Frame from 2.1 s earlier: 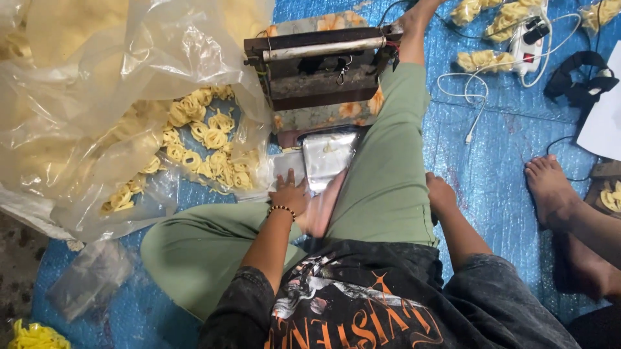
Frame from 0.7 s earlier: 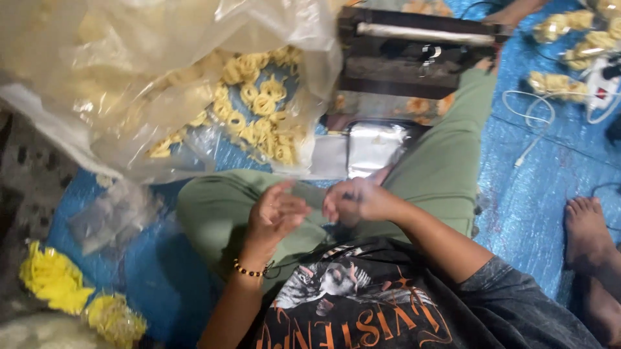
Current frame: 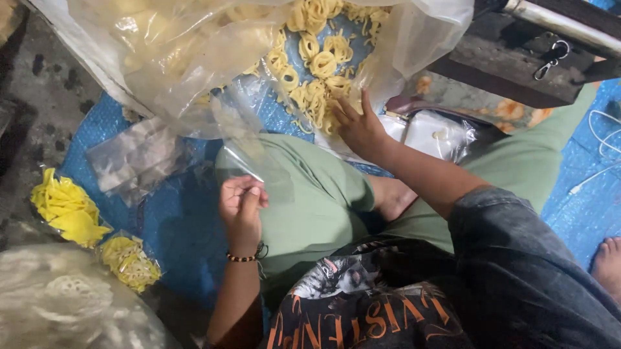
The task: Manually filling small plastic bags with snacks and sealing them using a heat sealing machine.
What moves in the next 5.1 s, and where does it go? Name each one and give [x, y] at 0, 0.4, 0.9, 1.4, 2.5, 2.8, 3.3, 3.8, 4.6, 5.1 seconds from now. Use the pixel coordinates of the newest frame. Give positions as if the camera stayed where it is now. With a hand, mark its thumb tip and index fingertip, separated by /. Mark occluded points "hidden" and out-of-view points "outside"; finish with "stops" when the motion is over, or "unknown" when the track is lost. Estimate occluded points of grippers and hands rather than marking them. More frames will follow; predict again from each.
small clear plastic bag: [256, 169] [258, 166] [262, 165] [266, 160] [289, 170] [286, 170] [337, 179] [397, 211] [413, 224] [412, 226]
handful of yellow ring crackers: hidden hidden hidden hidden hidden hidden [369, 159] [419, 196] [434, 211] [433, 214]
large translucent sack of crackers: [252, 39] [247, 37] outside stops
left hand: [257, 187]/[249, 179] [257, 191]/[256, 179] [265, 182]/[265, 174] [270, 175]/[262, 160] [254, 181]/[262, 173] [256, 182]/[265, 176] [329, 165]/[336, 157] [383, 188]/[400, 161] [393, 208]/[417, 173] [398, 213]/[412, 176]
right hand: [349, 133]/[343, 127] [366, 83]/[369, 81] [359, 47]/[335, 20] [320, 81]/[321, 48] [323, 71]/[320, 50] [332, 80]/[327, 56] [377, 189]/[348, 130] [430, 219]/[407, 166] [436, 238]/[415, 190] [432, 242]/[412, 200]

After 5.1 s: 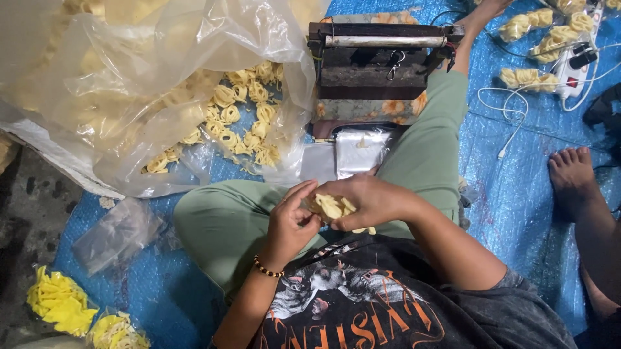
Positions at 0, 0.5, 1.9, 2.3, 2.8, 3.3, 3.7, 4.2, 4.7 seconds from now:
small clear plastic bag: [323, 221] [317, 207] [287, 225] [263, 243] [268, 254] [274, 252] [270, 244] [294, 199] [286, 201]
handful of yellow ring crackers: [334, 207] [317, 197] [288, 232] [259, 258] [274, 263] [278, 259] [273, 249] [296, 199] [286, 201]
left hand: [316, 215]/[315, 182] [311, 210]/[306, 179] [271, 225]/[284, 212] [241, 283]/[250, 246] [247, 274]/[253, 246] [254, 262]/[252, 236] [250, 244]/[247, 229] [272, 220]/[284, 211] [259, 212]/[277, 190]
right hand: [337, 229]/[317, 200] [329, 214]/[335, 186] [325, 242]/[288, 224] [319, 261]/[278, 247] [311, 286]/[259, 275] [310, 275]/[270, 255] [310, 268]/[263, 254] [317, 226]/[284, 198] [328, 229]/[306, 213]

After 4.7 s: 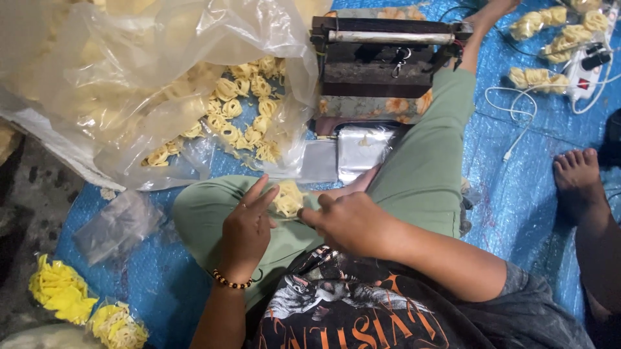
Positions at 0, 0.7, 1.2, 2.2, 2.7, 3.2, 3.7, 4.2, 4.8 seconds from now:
small clear plastic bag: [287, 200] [301, 191] [293, 189] [297, 199] [302, 218] [312, 208] [307, 201] [290, 240] [287, 247]
handful of yellow ring crackers: [287, 200] [301, 189] [295, 187] [297, 199] [302, 218] [313, 208] [307, 201] [289, 240] [288, 252]
left hand: [260, 210]/[279, 188] [299, 214]/[304, 185] [305, 215]/[309, 184] [290, 217]/[296, 178] [278, 208]/[286, 199] [296, 215]/[312, 193] [294, 217]/[295, 179] [314, 261]/[316, 218] [285, 277]/[289, 236]
right hand: [329, 229]/[308, 212] [317, 217]/[315, 202] [327, 215]/[318, 213] [333, 235]/[300, 217] [340, 249]/[309, 232] [334, 241]/[316, 224] [304, 243]/[298, 189] [302, 241]/[309, 243] [256, 142]/[252, 140]

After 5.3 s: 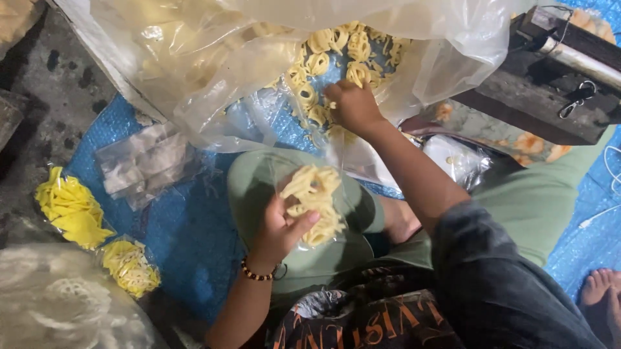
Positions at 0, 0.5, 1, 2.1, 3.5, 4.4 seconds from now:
small clear plastic bag: [311, 202] [366, 200] [426, 298] [451, 268] [520, 217] [541, 136]
handful of yellow ring crackers: [313, 204] [363, 204] [418, 314] [445, 278] [520, 217] [532, 147]
yellow ring cracker: [332, 103] [396, 163] [461, 284] [445, 263] [522, 214] [562, 112]
left hand: [320, 218]/[304, 175] [370, 227]/[360, 169] [409, 264]/[421, 232] [451, 286]/[442, 222] [492, 201]/[502, 200] [549, 71]/[544, 73]
right hand: [335, 110]/[329, 95] [423, 184]/[406, 177] [477, 321]/[450, 278] [486, 267]/[488, 219] [548, 228]/[557, 226] outside/[617, 104]

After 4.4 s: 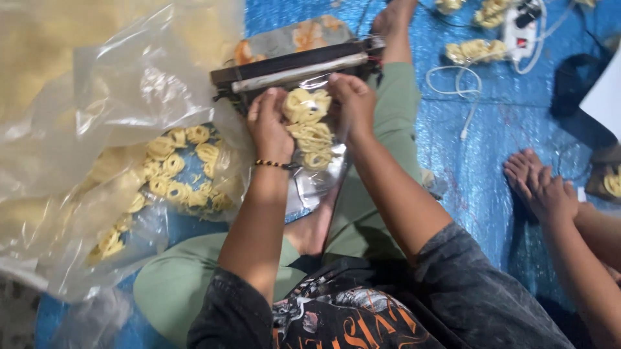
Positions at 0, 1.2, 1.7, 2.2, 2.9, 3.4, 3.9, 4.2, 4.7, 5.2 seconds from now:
small clear plastic bag: [310, 126] [296, 304] [376, 82] hidden hidden hidden hidden hidden hidden hidden
handful of yellow ring crackers: [310, 136] [296, 306] [373, 77] hidden hidden hidden hidden hidden hidden hidden
small clear plastic bag: hidden hidden hidden hidden [275, 196] [280, 218] [269, 252] [258, 215] hidden hidden
large translucent sack of crackers: [107, 141] [107, 141] [107, 141] [107, 141] [107, 141] [107, 141] [107, 141] [107, 141] [120, 174] [90, 179]
left hand: [271, 91]/[272, 93] [261, 314]/[264, 301] outside unknown
right hand: [334, 78]/[333, 78] [303, 304]/[277, 273] [397, 144]/[376, 111] [417, 195]/[422, 181] [425, 191]/[427, 185] [416, 161]/[417, 153] [295, 254]/[293, 252] [271, 221]/[262, 201] [120, 273]/[119, 258] outside

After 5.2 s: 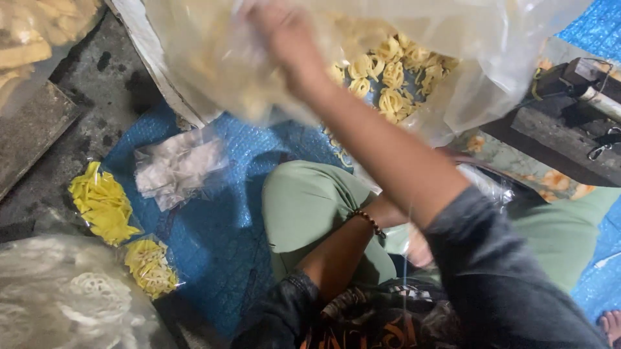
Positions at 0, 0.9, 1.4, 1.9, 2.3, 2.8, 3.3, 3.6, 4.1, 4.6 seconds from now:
small clear plastic bag: hidden [403, 224] [414, 223] [412, 222] [409, 221] [431, 205] [442, 195] [405, 143] [386, 201] [384, 182]
large translucent sack of crackers: [335, 39] [330, 44] [319, 41] [328, 32] [323, 41] stops
left hand: [419, 213]/[411, 208] [414, 210]/[425, 192] [415, 208]/[428, 194] [416, 209]/[412, 209] [417, 204]/[424, 195] [417, 193]/[419, 191] [400, 186]/[423, 166] [381, 167]/[381, 160] [385, 197]/[393, 170] [383, 175]/[384, 158]
right hand: [254, 39]/[250, 47] [311, 56]/[320, 65] [376, 72]/[374, 85] [336, 21]/[326, 5] [381, 90]/[375, 71] [432, 176]/[429, 148] [461, 174]/[454, 171] [450, 141]/[444, 117] [396, 108]/[381, 85] [408, 108]/[411, 79]

